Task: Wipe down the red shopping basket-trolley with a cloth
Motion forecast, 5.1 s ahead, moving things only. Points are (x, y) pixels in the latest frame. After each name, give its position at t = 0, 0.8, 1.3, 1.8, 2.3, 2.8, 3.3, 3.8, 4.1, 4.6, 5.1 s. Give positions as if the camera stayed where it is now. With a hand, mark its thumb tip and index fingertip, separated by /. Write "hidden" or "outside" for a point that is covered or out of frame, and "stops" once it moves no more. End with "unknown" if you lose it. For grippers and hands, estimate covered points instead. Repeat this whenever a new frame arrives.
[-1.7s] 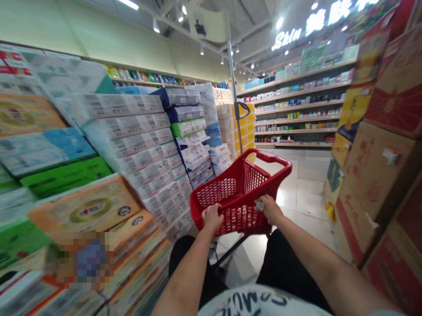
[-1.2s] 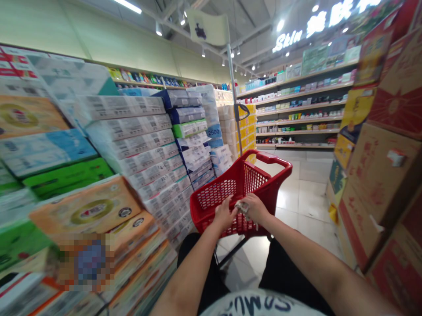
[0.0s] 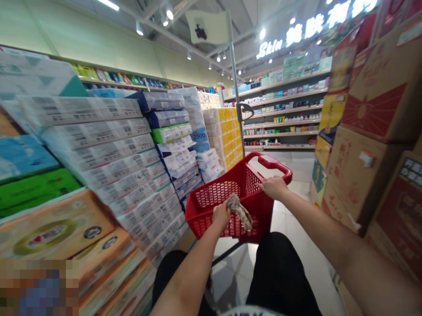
red shopping basket-trolley: (236, 200) (229, 204) (226, 204) (224, 207) (221, 212) (222, 213) (222, 213) (223, 211) stops
crumpled beige cloth: (239, 211) (248, 212) (244, 204) (238, 210) (237, 205) (234, 209) (227, 205) (232, 212) (230, 213) (225, 215) (223, 216)
left hand: (228, 207)/(230, 204) (241, 207)/(245, 195) (237, 196)/(240, 191) (235, 206)/(236, 197) (235, 210)/(236, 201) (231, 211)/(232, 204) (224, 218)/(229, 206) (227, 212)/(230, 201) (229, 209)/(229, 208) (222, 210)/(222, 208) (218, 214)/(223, 204)
right hand: (258, 184)/(265, 188) (248, 192)/(251, 194) (245, 194)/(248, 195) (244, 195)/(248, 197) (245, 193)/(249, 198) (246, 194)/(249, 198) (246, 194)/(250, 198) (248, 194)/(251, 198) (246, 193)/(249, 197) (245, 193)/(248, 197) (238, 206)/(235, 197)

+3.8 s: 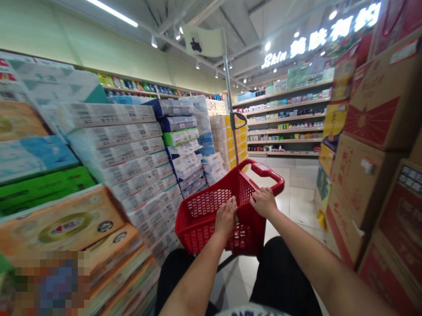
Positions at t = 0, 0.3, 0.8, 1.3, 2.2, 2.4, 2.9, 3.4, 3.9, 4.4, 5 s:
crumpled beige cloth: (235, 213) (234, 215) (228, 216) (227, 218) (217, 221) (212, 221) (231, 217) (222, 217) (214, 220) (229, 213) (231, 214)
left hand: (231, 214)/(234, 203) (233, 211)/(233, 210) (226, 211)/(226, 209) (222, 215)/(227, 205) (210, 223)/(217, 210) (204, 225)/(211, 212) (225, 218)/(232, 207) (216, 221)/(222, 208) (208, 225)/(216, 212) (223, 220)/(233, 208) (224, 219)/(234, 208)
right hand: (251, 196)/(254, 200) (250, 195)/(253, 199) (249, 195)/(252, 199) (241, 208)/(239, 199) (246, 208)/(242, 198) stops

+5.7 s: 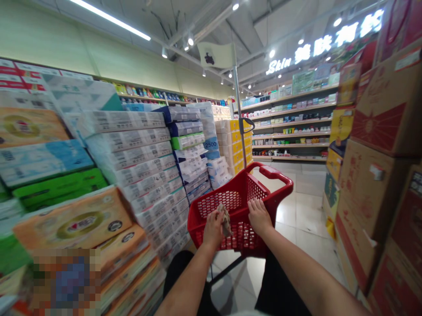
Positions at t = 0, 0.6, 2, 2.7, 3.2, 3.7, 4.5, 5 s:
crumpled beige cloth: (225, 220) (224, 223) (229, 230) (230, 220) (234, 222) (233, 221) (227, 229) (221, 235)
left hand: (220, 223)/(226, 212) (223, 230)/(229, 224) (225, 233)/(231, 228) (225, 226)/(232, 221) (227, 228)/(233, 223) (229, 227)/(235, 222) (225, 229)/(229, 226) (218, 237)/(222, 235)
right hand: (250, 212)/(248, 202) (250, 212)/(248, 202) (250, 212)/(248, 202) (252, 213)/(247, 201) (240, 211)/(242, 202) (239, 215)/(239, 205) (244, 214)/(243, 205) (246, 215)/(244, 206)

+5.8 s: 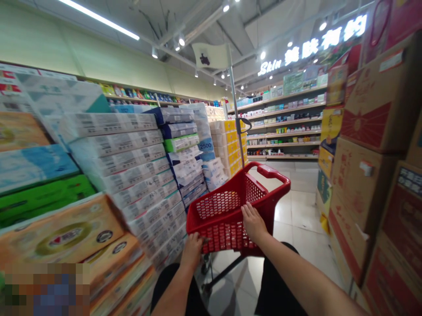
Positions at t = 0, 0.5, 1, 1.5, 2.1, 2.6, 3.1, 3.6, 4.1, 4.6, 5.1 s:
crumpled beige cloth: (203, 242) (201, 240) (204, 239) (209, 236) (220, 234) (224, 236) (233, 230) (235, 233) (237, 228) (234, 236) (230, 244)
left hand: (200, 244)/(205, 241) (198, 243)/(202, 240) (198, 240)/(203, 236) (207, 235)/(211, 235) (220, 233)/(224, 234) (225, 233)/(228, 234) (233, 226)/(237, 221) (236, 228)/(239, 225) (239, 229)/(241, 224) (238, 226)/(239, 225) (228, 226)/(231, 220)

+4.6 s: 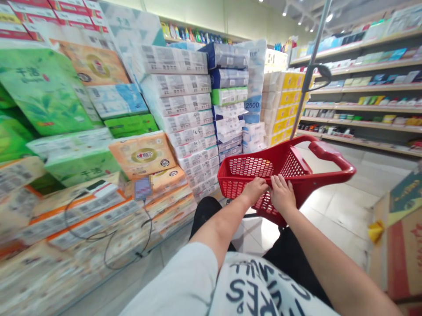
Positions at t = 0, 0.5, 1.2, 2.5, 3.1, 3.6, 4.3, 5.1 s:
crumpled beige cloth: (259, 198) (253, 203) (260, 167) (255, 178) (254, 177) (253, 183) (246, 181) (246, 191)
left hand: (265, 191)/(266, 191) (255, 188)/(260, 185) (253, 149)/(256, 145) (254, 186)/(261, 177) (251, 186)/(258, 183) (254, 186)/(260, 185) (245, 188)/(251, 185) (239, 192)/(244, 187)

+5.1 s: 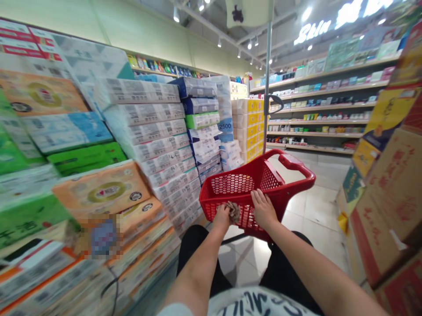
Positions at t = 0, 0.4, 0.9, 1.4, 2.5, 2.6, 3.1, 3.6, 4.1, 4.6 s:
crumpled beige cloth: (233, 212) (233, 211) (231, 214) (238, 207) (248, 200) (247, 209) (243, 212) (240, 209) (239, 202) (236, 213)
left hand: (226, 214)/(231, 207) (225, 213)/(227, 202) (222, 212)/(226, 208) (231, 208)/(235, 205) (239, 204)/(243, 199) (239, 208)/(243, 204) (239, 210)/(241, 206) (234, 208)/(239, 206) (232, 207)/(238, 202) (230, 210)/(235, 208)
right hand: (256, 208)/(251, 193) (255, 208)/(251, 193) (256, 208)/(251, 193) (256, 208)/(251, 193) (257, 207)/(252, 195) (257, 207)/(252, 194) (257, 208)/(252, 194) (255, 207)/(250, 194) (246, 206)/(246, 193) (244, 205)/(246, 193)

